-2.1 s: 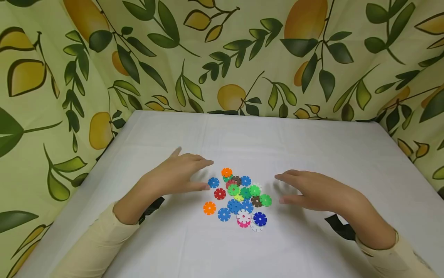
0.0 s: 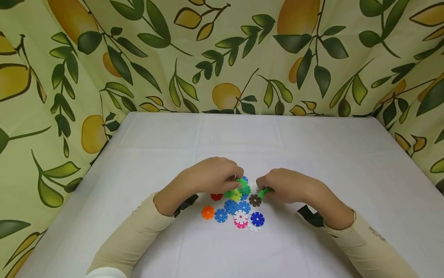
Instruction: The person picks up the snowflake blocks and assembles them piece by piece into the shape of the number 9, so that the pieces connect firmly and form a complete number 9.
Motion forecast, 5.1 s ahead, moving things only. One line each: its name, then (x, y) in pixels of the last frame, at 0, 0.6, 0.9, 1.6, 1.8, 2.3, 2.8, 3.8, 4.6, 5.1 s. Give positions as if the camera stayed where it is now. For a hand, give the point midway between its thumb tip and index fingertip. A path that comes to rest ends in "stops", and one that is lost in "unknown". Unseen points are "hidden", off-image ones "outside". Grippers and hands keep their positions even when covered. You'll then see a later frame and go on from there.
light green snowflake block: (241, 184) (226, 164) (232, 159) (226, 145) (229, 146) (233, 150) (233, 157) (219, 161) (219, 168) (218, 168)
light green snowflake block: (262, 192) (255, 180) (254, 167) (247, 144) (246, 149) (246, 153) (244, 158) (230, 164) (228, 171) (228, 170)
orange snowflake block: (221, 173) (221, 173) (221, 173) (221, 173) (221, 173) (221, 173) (221, 173) (221, 173) (221, 173) (236, 168)
yellow snowflake block: (237, 196) (237, 196) (237, 196) (237, 196) (237, 196) (237, 196) (237, 196) (237, 196) (237, 196) (234, 186)
dark green snowflake block: (245, 190) (245, 190) (245, 190) (245, 190) (245, 190) (245, 190) (245, 190) (245, 190) (245, 190) (240, 182)
left hand: (239, 189) (225, 172) (233, 165) (228, 151) (230, 151) (235, 156) (235, 161) (233, 168) (232, 177) (232, 177)
right hand: (267, 200) (261, 186) (257, 176) (250, 145) (249, 148) (249, 152) (246, 157) (238, 160) (234, 169) (230, 186)

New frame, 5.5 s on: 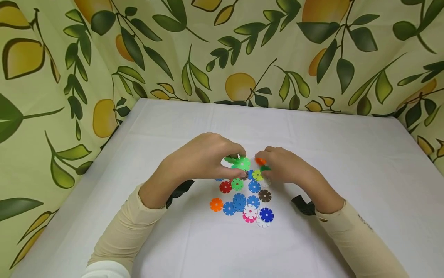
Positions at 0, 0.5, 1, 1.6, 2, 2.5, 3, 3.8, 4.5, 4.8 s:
light green snowflake block: (232, 161) (232, 160) (232, 161) (232, 153) (229, 147) (231, 145) (231, 144) (235, 166) (229, 162) (226, 157)
light green snowflake block: (243, 164) (242, 165) (242, 165) (240, 157) (241, 147) (243, 145) (242, 144) (239, 157) (235, 152) hidden
orange snowflake block: (260, 161) (260, 165) (269, 167) (266, 153) (261, 146) (257, 145) (256, 145) (249, 148) (245, 142) (240, 140)
dark green snowflake block: (265, 168) (265, 169) (272, 179) stops
left hand: (247, 171) (246, 171) (246, 171) (245, 160) (247, 152) (249, 150) (251, 149) (247, 150) (244, 140) (245, 140)
right hand: (261, 168) (260, 171) (273, 168) (266, 159) (262, 154) (258, 154) (256, 152) (258, 142) (258, 174) (262, 178)

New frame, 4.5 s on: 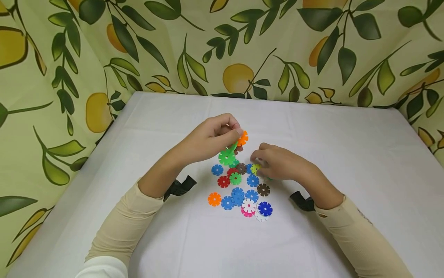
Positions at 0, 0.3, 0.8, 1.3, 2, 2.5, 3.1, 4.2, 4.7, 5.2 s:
light green snowflake block: (226, 158) (224, 152) (220, 143) (216, 135) hidden hidden (209, 143) hidden (222, 149) (214, 136)
light green snowflake block: (233, 148) hidden hidden hidden hidden hidden hidden hidden hidden (221, 132)
orange snowflake block: (242, 138) (238, 136) (239, 136) (239, 132) (244, 133) (244, 133) (225, 123) (229, 128) (234, 131) (234, 132)
yellow snowflake block: (256, 168) (258, 168) (254, 143) (259, 137) (255, 138) (254, 139) (236, 122) (241, 131) (247, 132) (248, 134)
pink snowflake block: (248, 212) (248, 212) (248, 212) (248, 212) (248, 212) (248, 212) (248, 212) (248, 212) (260, 202) (260, 156)
left hand: (242, 135) (243, 135) (243, 136) (245, 132) (248, 137) (249, 137) (231, 119) (237, 127) (243, 132) (247, 134)
right hand: (257, 169) (260, 172) (256, 152) (260, 136) (258, 136) (258, 137) (247, 178) (264, 192) (260, 210) (262, 166)

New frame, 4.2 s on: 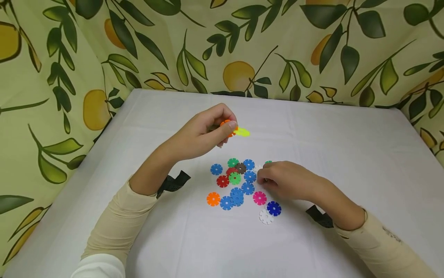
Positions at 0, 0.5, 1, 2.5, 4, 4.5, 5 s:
light green snowflake block: hidden (221, 149) (213, 137) (222, 144) (217, 143) (221, 151) (216, 152)
light green snowflake block: hidden hidden (221, 133) (228, 143) hidden (221, 141) (217, 142)
orange snowflake block: (229, 128) (234, 132) (234, 132) (236, 138) (229, 138) (223, 129) (222, 132)
yellow snowflake block: (241, 132) (247, 132) (249, 135) (248, 144) (241, 142) (233, 115) hidden
pink snowflake block: (259, 198) (259, 203) (261, 157) (262, 148) (253, 143) (238, 109) (239, 112)
left hand: (237, 128) (243, 133) (247, 135) (255, 148) (249, 145) (238, 118) (237, 120)
right hand: (263, 193) (259, 211) (262, 168) (264, 157) (262, 170) (274, 212) (275, 210)

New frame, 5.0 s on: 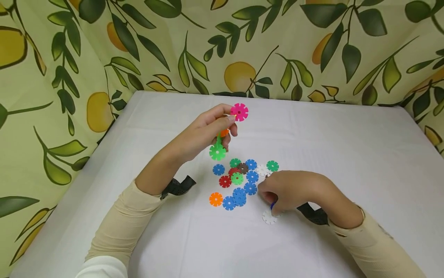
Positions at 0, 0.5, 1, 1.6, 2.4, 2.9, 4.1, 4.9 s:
light green snowflake block: (217, 152) (217, 162) (217, 173) (225, 182) (222, 183) (226, 185) (230, 186) (217, 164)
light green snowflake block: (219, 142) (219, 152) (223, 161) (228, 172) (225, 174) (229, 176) (230, 177) (231, 169)
orange snowflake block: (223, 132) (224, 144) (228, 153) (233, 163) (232, 166) (234, 166) (230, 169) (226, 159)
pink snowflake block: (239, 112) (241, 127) (250, 142) (252, 146) (252, 146) (253, 147) (245, 145) (225, 132)
dark blue snowflake block: (273, 205) (267, 179) (267, 151) (266, 147) (263, 149) (265, 148) (258, 146) (238, 132)
left hand: (238, 119) (243, 128) (254, 142) (255, 145) (255, 146) (257, 145) (261, 150) (243, 135)
right hand: (277, 210) (272, 182) (270, 158) (267, 156) (268, 151) (269, 150) (262, 147) (219, 232)

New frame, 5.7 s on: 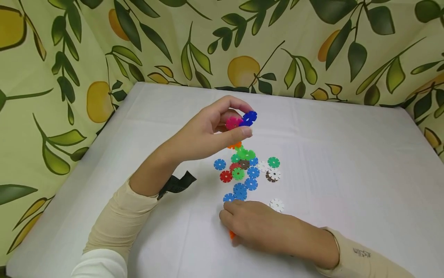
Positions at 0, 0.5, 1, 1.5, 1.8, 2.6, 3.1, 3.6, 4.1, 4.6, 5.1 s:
light green snowflake block: (247, 155) hidden hidden hidden hidden hidden hidden (236, 174) (227, 177) (234, 176) (235, 194)
light green snowflake block: (241, 151) hidden hidden hidden hidden hidden hidden hidden (223, 167) (227, 168) (229, 182)
orange snowflake block: (235, 144) (221, 135) (223, 141) hidden hidden hidden hidden hidden (217, 156) (220, 158) (223, 169)
yellow snowflake block: (228, 138) (226, 133) (231, 140) (237, 149) (235, 149) (237, 152) (235, 155) (228, 150) (221, 146) (223, 148) (225, 157)
pink snowflake block: (234, 124) (237, 127) (244, 134) (250, 143) (247, 143) (248, 145) (245, 150) (233, 145) (230, 138) (230, 139) (232, 146)
dark blue snowflake block: (248, 119) (251, 127) (260, 138) (265, 146) (262, 145) (261, 149) (260, 153) (247, 144) (239, 131) hidden hidden
orange snowflake block: (232, 234) (240, 210) (291, 145) (287, 146) (282, 147) (281, 149) (279, 153) (262, 141) (251, 124) (250, 123) (251, 131)
white snowflake block: (271, 212) (271, 212) (271, 212) (271, 212) (271, 212) (271, 212) (271, 212) (271, 212) (269, 209) (267, 206) (262, 169)
left hand: (252, 123) (258, 130) (266, 141) (273, 150) (272, 151) (273, 158) (272, 162) (262, 152) (251, 123) (250, 125) (252, 130)
right hand: (232, 241) (240, 214) (288, 153) (284, 154) (281, 157) (279, 161) (276, 166) (270, 188) (271, 212) (271, 211) (268, 176)

